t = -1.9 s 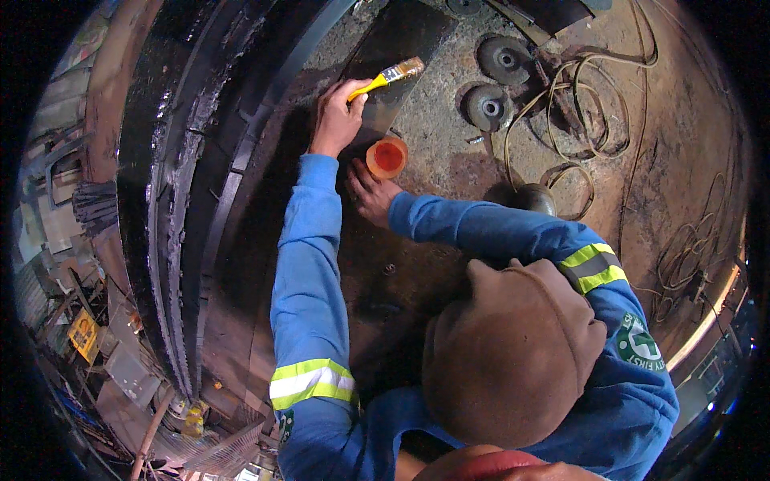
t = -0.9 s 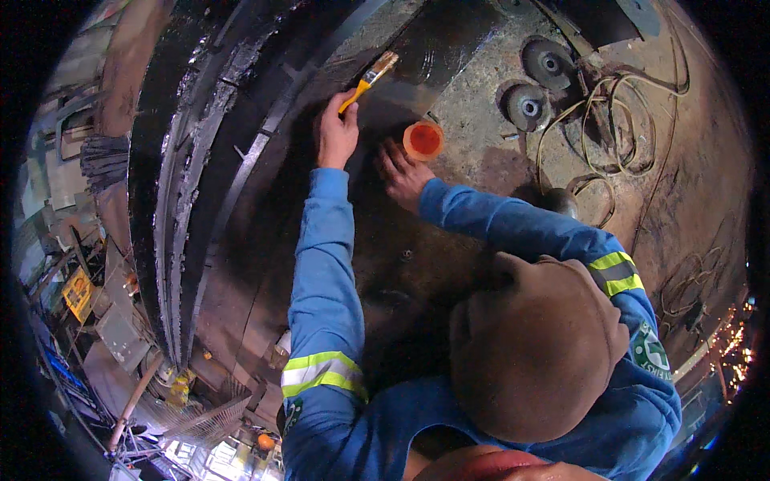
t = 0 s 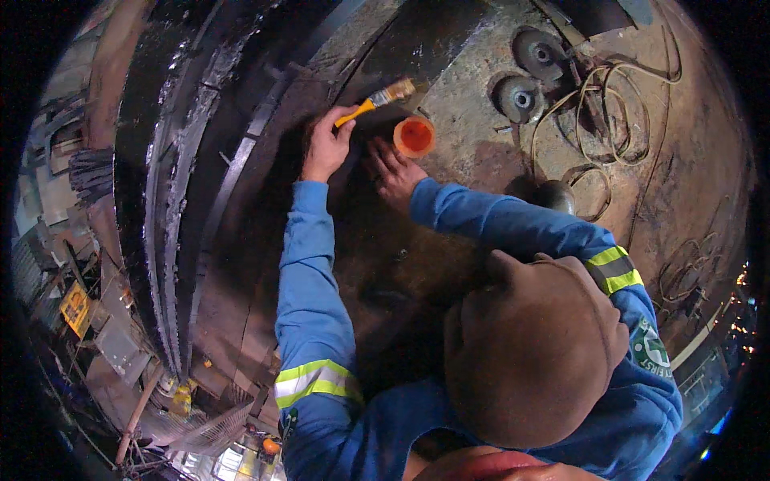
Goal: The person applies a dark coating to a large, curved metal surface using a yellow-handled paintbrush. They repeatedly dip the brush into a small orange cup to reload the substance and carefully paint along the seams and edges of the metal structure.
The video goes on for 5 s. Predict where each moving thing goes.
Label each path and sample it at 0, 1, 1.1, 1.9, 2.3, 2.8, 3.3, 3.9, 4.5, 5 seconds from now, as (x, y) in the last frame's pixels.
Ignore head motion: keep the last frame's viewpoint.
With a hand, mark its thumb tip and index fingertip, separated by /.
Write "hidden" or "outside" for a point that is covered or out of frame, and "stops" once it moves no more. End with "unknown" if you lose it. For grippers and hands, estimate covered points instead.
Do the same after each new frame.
yellow-handled paintbrush: (372, 103) (347, 107) (343, 80) (348, 80) (345, 126) (350, 125) (331, 132) (366, 101) (371, 133) (375, 115)
left hand: (356, 117)/(355, 105) (334, 124)/(331, 114) (333, 103)/(329, 93) (342, 99)/(339, 90) (327, 151)/(324, 140) (339, 145)/(337, 134) (317, 148)/(319, 149) (346, 118)/(345, 129) (351, 142)/(347, 151) (360, 127)/(354, 133)

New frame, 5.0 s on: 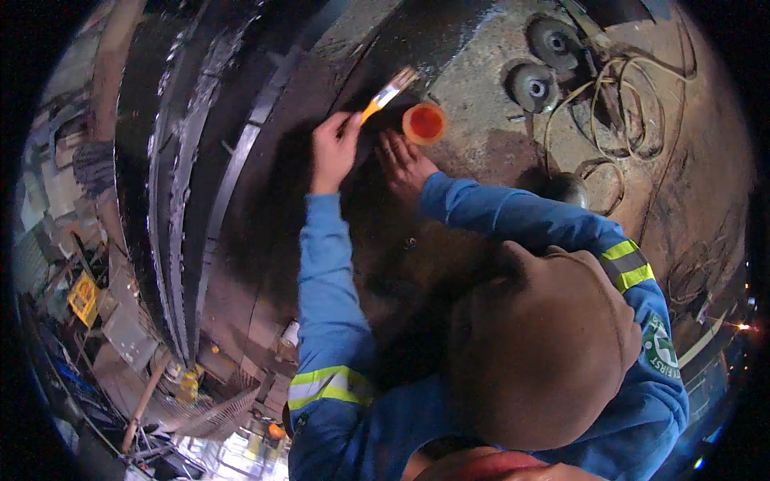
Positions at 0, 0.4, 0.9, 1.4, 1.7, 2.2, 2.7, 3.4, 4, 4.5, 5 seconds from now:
yellow-handled paintbrush: (379, 102) (357, 93) (347, 85) (388, 92) (346, 93) (330, 120) (386, 143) (410, 144) (373, 162) (360, 224) (207, 252)
small orange cup: (423, 124) (423, 124) (423, 124) (423, 124) (423, 124) (423, 124) (419, 125) (417, 142) (445, 153) (416, 168) (499, 154)
left hand: (363, 115)/(358, 121) (339, 116)/(340, 124) (332, 108)/(334, 118) (369, 100)/(359, 105) (328, 116)/(330, 127) (312, 141)/(316, 150) (356, 164)/(357, 146) (395, 158)/(400, 148) (340, 189)/(332, 169) (339, 246)/(325, 231) (232, 292)/(209, 273)
right hand: (390, 180)/(378, 147) (392, 176)/(381, 146) (387, 179)/(374, 148) (384, 179)/(372, 149) (388, 178)/(377, 148) (391, 183)/(381, 158) (436, 145)/(440, 101) (430, 158)/(434, 126) (470, 159)/(482, 115) (428, 173)/(450, 133) (487, 154)/(512, 136)

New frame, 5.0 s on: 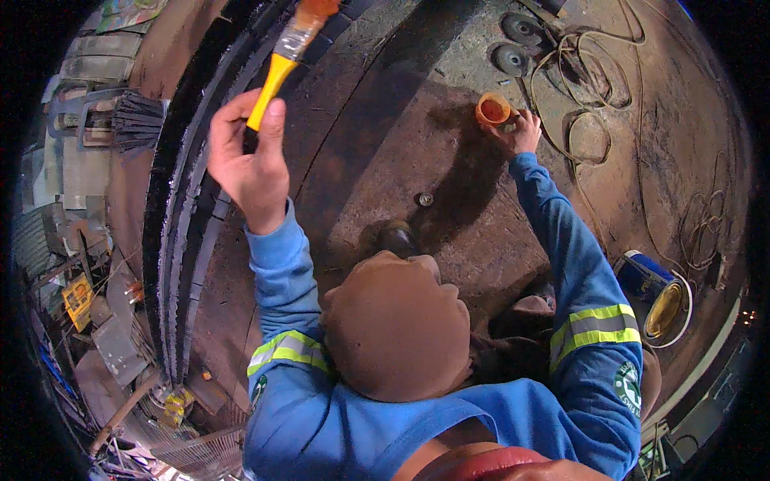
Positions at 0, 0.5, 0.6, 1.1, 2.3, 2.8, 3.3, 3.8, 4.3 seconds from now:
yellow-handled paintbrush: (284, 60) (374, 91) (359, 110) (371, 99) (384, 107) (392, 102) (380, 80) (376, 93) (361, 84)
left hand: (283, 103)/(266, 94) (358, 107)/(358, 113) (348, 118)/(346, 122) (364, 111)/(360, 106) (377, 115)/(373, 110) (378, 107)/(375, 100) (372, 98)/(368, 94) (363, 105)/(359, 98) (358, 102)/(354, 98)
right hand: (485, 127)/(503, 110) (425, 182)/(421, 166) (405, 175)/(402, 161) (371, 178)/(375, 170) (381, 177)/(384, 171) stops

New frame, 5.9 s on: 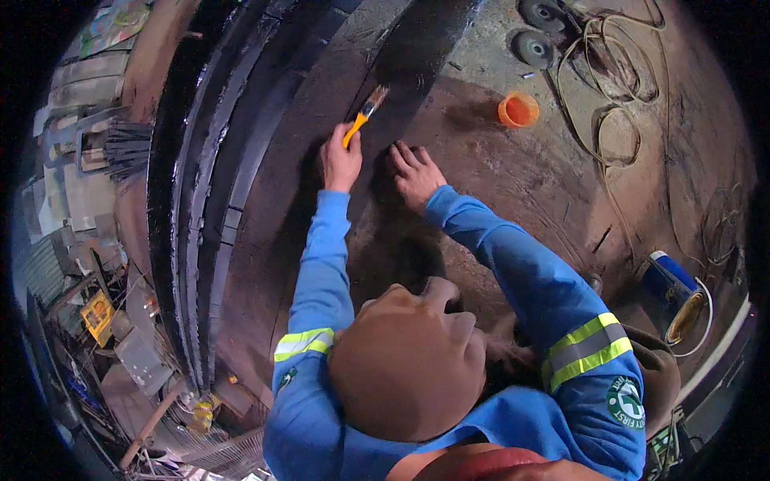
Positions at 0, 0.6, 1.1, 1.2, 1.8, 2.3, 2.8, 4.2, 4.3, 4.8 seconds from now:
yellow-handled paintbrush: (363, 117) (354, 104) (376, 124) (387, 122) (393, 72) (357, 122) (352, 116) (511, 108) (512, 109) (517, 111)
left hand: (357, 134)/(352, 128) (350, 121)/(344, 116) (368, 139)/(364, 133) (378, 136)/(373, 132) (391, 87)/(385, 81) (352, 138)/(348, 132) (350, 133)/(344, 127) (487, 100)/(490, 95) (493, 104)/(493, 100) (503, 109)/(502, 100)
right hand: (396, 186)/(397, 176) (397, 187)/(397, 174) (392, 185)/(385, 167) (386, 189)/(383, 172) (388, 187)/(391, 173) (390, 189)/(393, 179) (388, 188)/(391, 177) (377, 193)/(380, 175) (377, 197)/(379, 183) (375, 190)/(377, 175)

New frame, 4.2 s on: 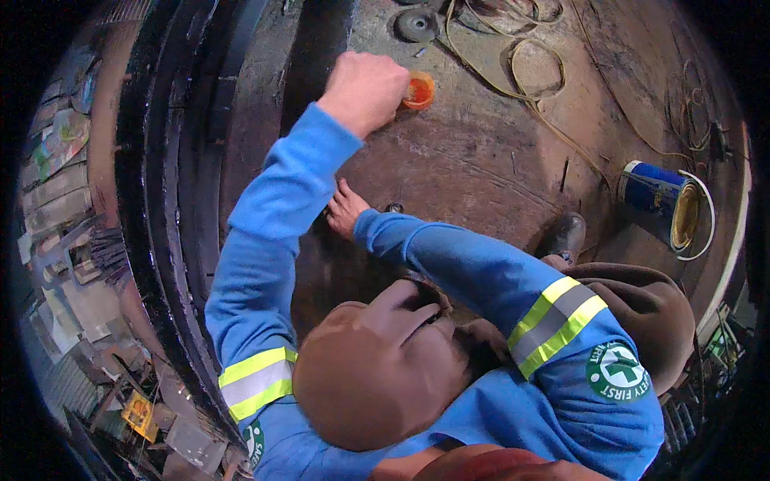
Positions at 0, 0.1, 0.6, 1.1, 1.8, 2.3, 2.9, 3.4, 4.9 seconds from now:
yellow-handled paintbrush: (409, 90) (411, 90) (421, 89) (407, 99) hidden hidden (354, 112) (165, 155) (283, 176)
left hand: (381, 93)/(383, 86) (392, 94)/(391, 89) (406, 93)/(403, 85) (392, 111)/(383, 101) (406, 78)/(402, 80) (386, 95)/(384, 95) (328, 121)/(320, 109) (170, 200)/(159, 178) (284, 196)/(277, 190)
right hand: (330, 219)/(328, 201) (332, 223)/(330, 208) (330, 216)/(328, 201) (324, 214)/(316, 194) (327, 211)/(315, 193) (320, 208)/(315, 196) (325, 216)/(323, 197) (343, 205)/(333, 188) (339, 244)/(335, 229)

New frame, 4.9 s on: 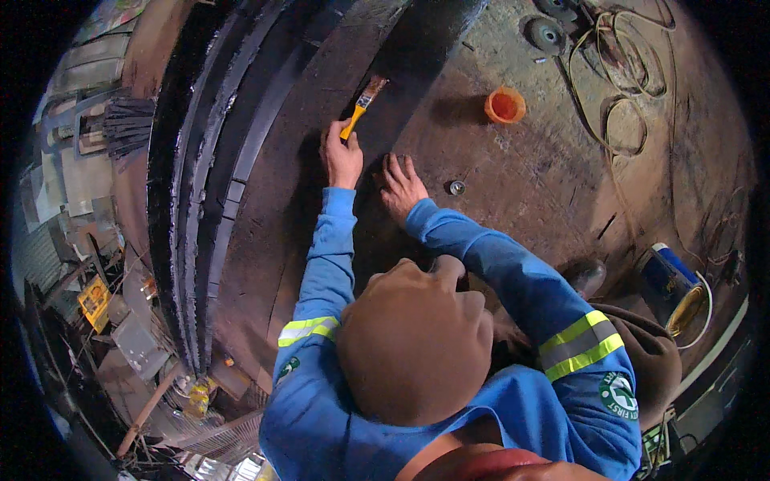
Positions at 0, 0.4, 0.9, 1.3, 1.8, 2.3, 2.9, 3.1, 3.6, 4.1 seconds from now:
yellow-handled paintbrush: (361, 107) (364, 108) (378, 120) (386, 119) (378, 130) (359, 168) (380, 117) (379, 81) (357, 122) (355, 111)
left hand: (352, 126)/(348, 117) (356, 131)/(352, 122) (366, 143)/(363, 131) (373, 142)/(370, 132) (362, 147)/(362, 147) (346, 184)/(347, 185) (368, 133)/(366, 133) (371, 99)/(367, 102) (348, 141)/(346, 143) (345, 129)/(344, 132)

